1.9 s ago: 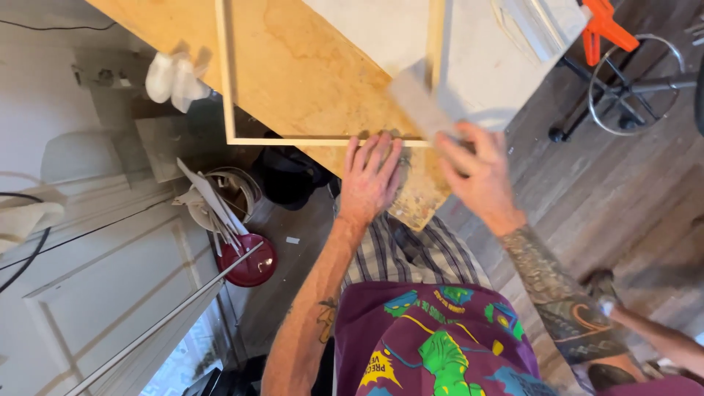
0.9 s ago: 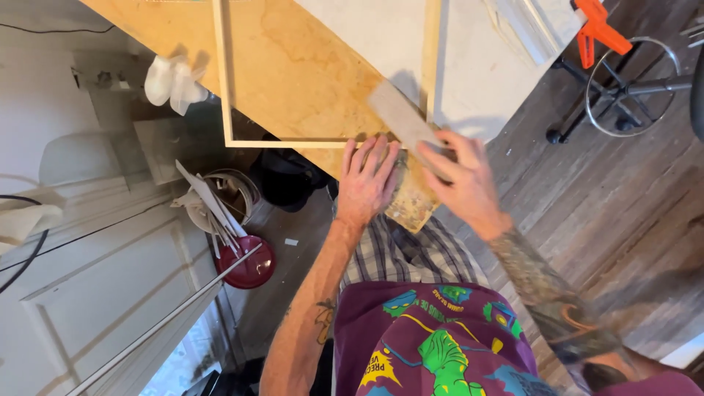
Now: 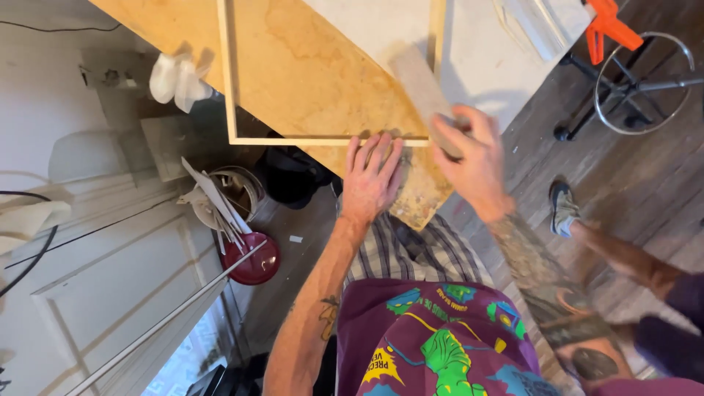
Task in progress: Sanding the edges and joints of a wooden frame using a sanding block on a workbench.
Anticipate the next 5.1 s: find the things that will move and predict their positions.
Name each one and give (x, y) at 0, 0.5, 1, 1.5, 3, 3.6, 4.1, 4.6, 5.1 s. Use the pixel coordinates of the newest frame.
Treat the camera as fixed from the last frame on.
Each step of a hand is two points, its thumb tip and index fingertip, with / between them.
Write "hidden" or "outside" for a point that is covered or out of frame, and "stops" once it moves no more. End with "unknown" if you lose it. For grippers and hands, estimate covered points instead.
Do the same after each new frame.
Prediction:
rectangular wooden frame: (330, 68) (331, 65) (329, 60) (331, 60) (332, 63) (334, 67) (375, 73) (360, 86) (348, 91)
long sanding block: (429, 103) (436, 111) (434, 126) (430, 134) (486, 169) (495, 137) (547, 148) (512, 162) (433, 153)
left hand: (400, 161)/(402, 140) (398, 163)/(401, 141) (398, 163)/(401, 141) (399, 162)/(403, 140) (430, 170)/(434, 135) (441, 126)/(431, 94) (348, 182)/(358, 178) (408, 173)/(432, 157) (390, 178)/(396, 172)
right hand: (435, 145)/(435, 118) (441, 150)/(443, 127) (442, 159)/(440, 137) (439, 170)/(437, 146) (476, 191)/(489, 167) (485, 166)/(499, 147) (537, 178)/(554, 160) (524, 184)/(521, 157) (435, 192)/(438, 170)

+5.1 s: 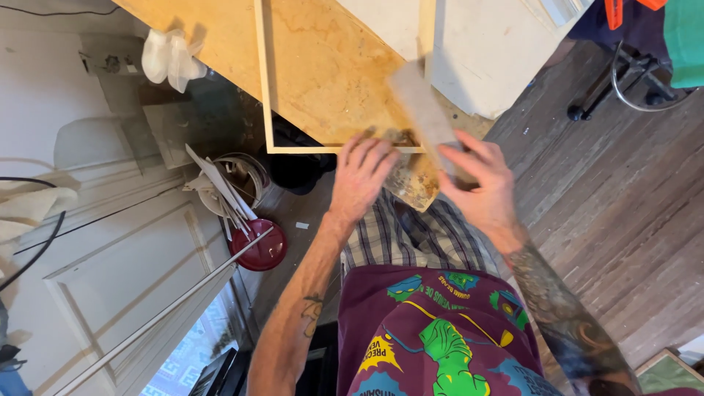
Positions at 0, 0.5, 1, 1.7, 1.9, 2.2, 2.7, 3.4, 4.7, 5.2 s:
rectangular wooden frame: (345, 66) (343, 65) (343, 60) (343, 54) stops
long sanding block: (436, 130) (403, 132) (409, 132) (399, 133) (406, 125) (409, 133) (414, 132) (416, 114) (424, 111) (435, 131)
right hand: (438, 171)/(441, 147) (417, 169)/(410, 150) (421, 168)/(413, 150) (414, 169)/(405, 151) (410, 161)/(407, 143) (420, 172)/(415, 152) (419, 171)/(417, 152) (420, 154)/(421, 136) (424, 145)/(429, 122) (438, 167)/(441, 145)

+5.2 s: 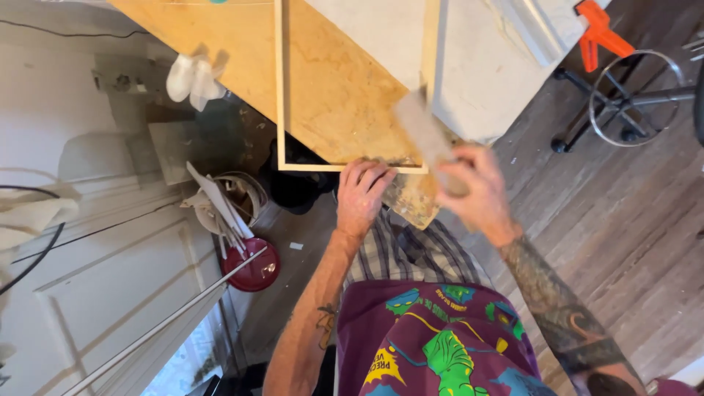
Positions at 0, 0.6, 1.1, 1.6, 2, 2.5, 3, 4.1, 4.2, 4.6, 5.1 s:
long sanding block: (436, 154) (433, 143) (427, 167) (407, 156) (427, 164) (408, 159) (431, 143) (425, 161) (422, 142) (409, 160) (410, 147)
right hand: (438, 187)/(441, 167) (431, 174)/(438, 155) (431, 198)/(433, 177) (409, 184)/(409, 167) (433, 194)/(433, 175) (412, 192)/(413, 174) (429, 169)/(434, 152) (430, 192)/(432, 172) (420, 168)/(426, 150) (413, 193)/(412, 175) (418, 184)/(418, 166)

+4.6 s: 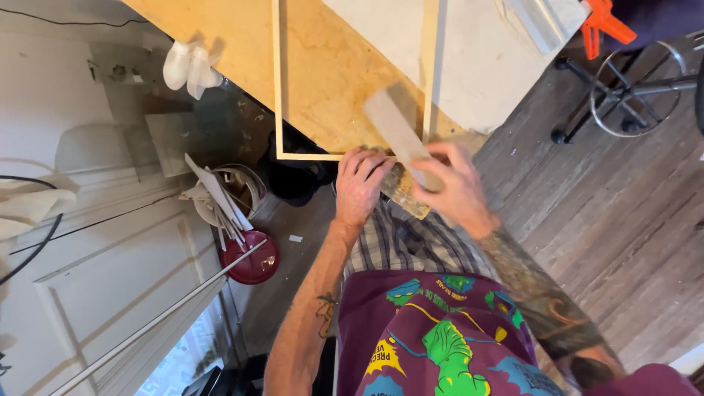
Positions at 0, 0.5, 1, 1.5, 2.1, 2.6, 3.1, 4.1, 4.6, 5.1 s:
rectangular wooden frame: (354, 72) (354, 74) (354, 73) (359, 66) (373, 83) (403, 51) (411, 81) (410, 77) (399, 81) (408, 82)
long sanding block: (408, 150) (410, 137) (485, 171) (496, 170) (501, 175) (418, 153) (377, 139) (366, 144) (368, 108) (440, 104)
left hand: (388, 169)/(395, 158) (386, 165)/(393, 157) (418, 181)/(420, 164) (394, 178)/(389, 165) (326, 158)/(311, 136) (339, 137)/(332, 122) (329, 136)/(322, 122) (329, 136)/(323, 124) (330, 139)/(317, 134) (330, 142)/(316, 134)
right hand: (413, 183)/(411, 164) (417, 174)/(417, 155) (480, 194)/(491, 173) (499, 191)/(511, 163) (514, 191)/(500, 163) (420, 183)/(423, 159) (369, 156)/(369, 136) (362, 162)/(355, 142) (367, 151)/(363, 130) (433, 141)/(430, 119)

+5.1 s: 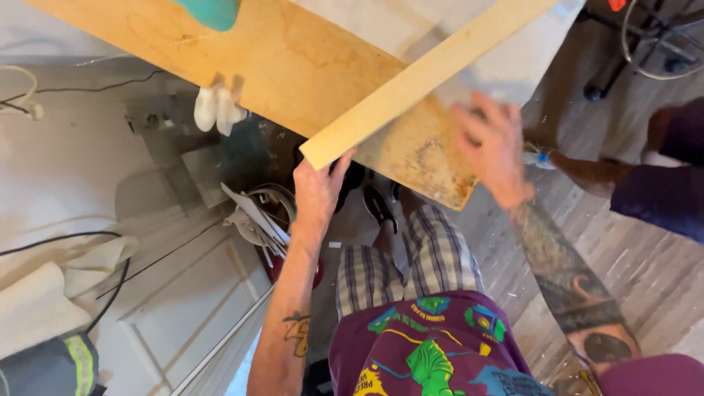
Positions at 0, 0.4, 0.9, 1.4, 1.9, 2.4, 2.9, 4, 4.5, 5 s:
rectangular wooden frame: (424, 79) (415, 86) (419, 82) (368, 53) (332, 25) (347, 41) (361, 45) (364, 51) (441, 72) (405, 93)
long sanding block: (460, 93) (457, 80) (477, 82) (462, 98) (442, 92) (428, 82) (403, 131) (462, 128) (404, 160) (374, 157)
left hand: (355, 152)/(341, 148) (354, 153)/(342, 145) (355, 152)/(338, 139) (346, 142)/(337, 133) (331, 121)/(325, 115) (333, 116)/(328, 115) (334, 117)/(327, 114) (302, 123)/(290, 98) (430, 109)/(415, 72) (349, 166)/(339, 154)
right hand: (459, 132)/(451, 111) (460, 109)/(453, 89) (479, 113)/(474, 92) (472, 132)/(464, 111) (455, 125)/(445, 107) (437, 123)/(429, 104) (415, 162)/(407, 146) (476, 169)/(471, 148) (389, 176)/(401, 176) (388, 184)/(375, 168)

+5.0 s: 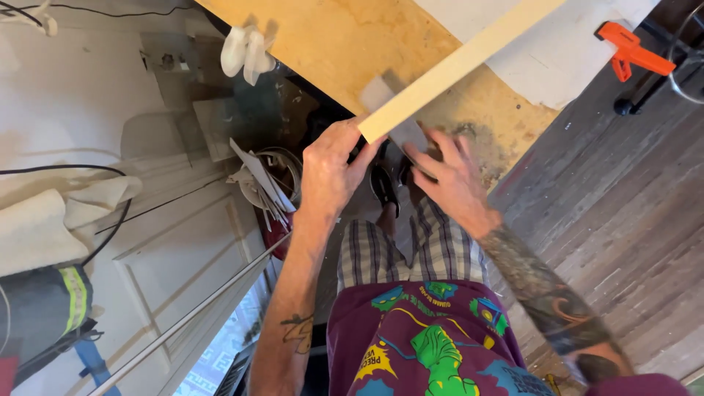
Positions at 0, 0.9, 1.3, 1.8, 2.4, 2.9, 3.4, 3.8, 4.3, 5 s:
rectangular wooden frame: (462, 64) (495, 53) (494, 53) (495, 46) (435, 6) outside (427, 11) (428, 19) (425, 22) (440, 94)
long sanding block: (405, 132) (455, 116) (523, 53) (542, 53) (564, 17) (484, 81) (444, 82) (404, 130) (421, 106) (443, 123)
left hand: (384, 135)/(377, 120) (379, 138)/(379, 126) (384, 136)/(379, 128) (381, 138)/(375, 126) (346, 101)/(343, 93) (339, 78)/(336, 72) (343, 71)/(338, 65) (341, 76)/(338, 76) (346, 77)/(343, 69) outside
right hand: (414, 163)/(404, 143) (468, 145)/(458, 128) (518, 93)/(519, 67) (551, 88)/(536, 66) (564, 64)/(564, 39) (496, 119)/(486, 98) (446, 128)/(443, 105) (414, 168)/(409, 147) (422, 149)/(419, 129) (442, 153)/(433, 131)

